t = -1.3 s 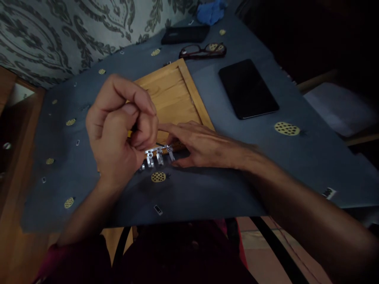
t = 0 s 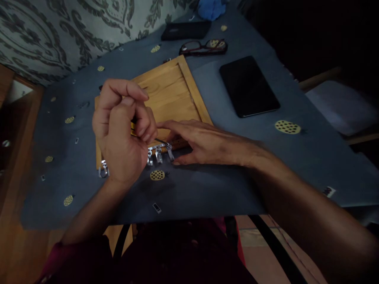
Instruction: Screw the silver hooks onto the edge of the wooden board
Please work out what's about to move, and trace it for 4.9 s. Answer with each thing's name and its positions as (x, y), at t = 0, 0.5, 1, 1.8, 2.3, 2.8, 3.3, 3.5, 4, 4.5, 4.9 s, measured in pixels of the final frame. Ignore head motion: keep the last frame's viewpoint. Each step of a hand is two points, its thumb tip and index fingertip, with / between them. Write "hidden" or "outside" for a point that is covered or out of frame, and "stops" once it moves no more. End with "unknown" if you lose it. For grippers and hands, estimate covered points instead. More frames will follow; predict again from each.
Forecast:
yellow and black screwdriver: (141, 132) (148, 136) (157, 134) (152, 129) (162, 132) (154, 132) (157, 121) (158, 119) (114, 114) (105, 146) (85, 151)
left hand: (134, 85)/(148, 102) (143, 81)/(160, 95) (146, 73)/(163, 90) (153, 61)/(169, 82) (174, 80)/(191, 86) (151, 69)/(164, 86) (167, 87)/(176, 83) (169, 90)/(179, 83) unknown
right hand: (173, 163)/(153, 128) (173, 162)/(157, 134) (173, 161)/(156, 135) (173, 161)/(155, 132) (174, 160)/(157, 136) (174, 161)/(156, 134) (174, 160)/(165, 143) (174, 159)/(166, 145) (175, 161)/(155, 131) (174, 162)/(154, 129) (173, 135)/(161, 123)

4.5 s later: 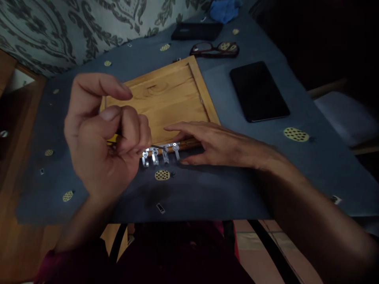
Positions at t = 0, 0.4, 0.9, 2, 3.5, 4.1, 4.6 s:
yellow and black screwdriver: (126, 142) (101, 147) (106, 146) hidden (156, 140) (163, 152) (167, 149)
left hand: (120, 103)/(125, 101) (101, 113)/(98, 114) (110, 119)/(98, 109) (135, 114)/(131, 127) (155, 84)/(177, 88) (150, 70)/(173, 101) (176, 75)/(178, 108)
right hand: (182, 163)/(163, 128) (182, 135)/(170, 122) (183, 135)/(170, 126) (181, 144)/(165, 136) (179, 148)/(159, 141) (180, 149)/(159, 141) (183, 149)/(162, 144)

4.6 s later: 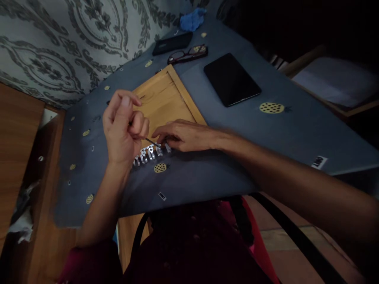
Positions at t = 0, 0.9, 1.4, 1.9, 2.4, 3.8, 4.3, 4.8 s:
left hand: (131, 90)/(139, 108) (109, 92)/(129, 111) (130, 93)/(138, 104) (123, 94)/(133, 105) (109, 81)/(139, 107) (121, 89)/(140, 104) (130, 94)/(140, 103) (114, 94)/(138, 112)

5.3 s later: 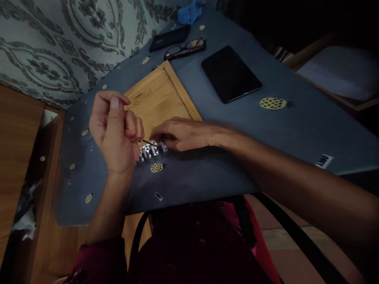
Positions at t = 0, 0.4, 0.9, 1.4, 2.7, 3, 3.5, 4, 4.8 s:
yellow and black screwdriver: (136, 137) (135, 138) (127, 145) (128, 146) (125, 128) (121, 131) (127, 137) stops
left hand: (113, 93)/(126, 108) (126, 94)/(131, 108) (79, 80)/(121, 114) (106, 84)/(127, 116) (105, 92)/(119, 118) (81, 87)/(112, 104) (88, 89)/(120, 115) (102, 84)/(126, 115) (73, 79)/(121, 112)
right hand: (168, 142)/(152, 145) (167, 143)/(151, 147) (168, 140)/(149, 139) (156, 124)/(148, 118) (158, 127)/(156, 126) (159, 127)/(157, 125) (159, 126)/(156, 123) (159, 126)/(157, 126) (160, 126)/(159, 126)

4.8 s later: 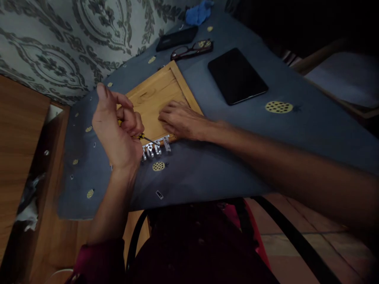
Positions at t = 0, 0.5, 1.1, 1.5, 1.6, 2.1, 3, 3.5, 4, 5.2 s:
yellow and black screwdriver: (136, 133) (137, 127) (138, 133) (137, 132) (138, 131) (140, 126) (134, 130) (134, 127) (126, 126) (134, 130)
left hand: (86, 75)/(129, 110) (102, 67)/(136, 117) (98, 79)/(131, 105) (102, 84)/(132, 113) (107, 86)/(133, 113) (132, 83)/(135, 118) (90, 78)/(133, 115) (94, 80)/(134, 117) (71, 89)/(120, 107) (99, 95)/(132, 114)

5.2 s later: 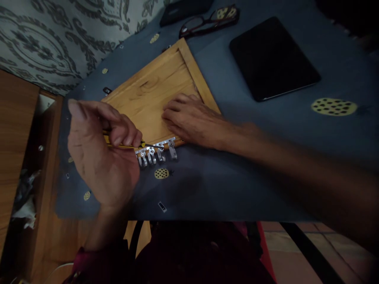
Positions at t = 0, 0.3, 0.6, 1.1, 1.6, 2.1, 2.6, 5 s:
yellow and black screwdriver: (126, 143) (112, 144) (115, 147) (115, 148) (119, 148) (121, 146) (124, 144) (109, 140)
left hand: (65, 88)/(121, 121) (44, 103)/(100, 121) (33, 97)/(106, 124) (55, 100)/(107, 124) (72, 105)/(115, 127) (90, 101)/(116, 117) (103, 76)/(129, 105) (60, 86)/(100, 118)

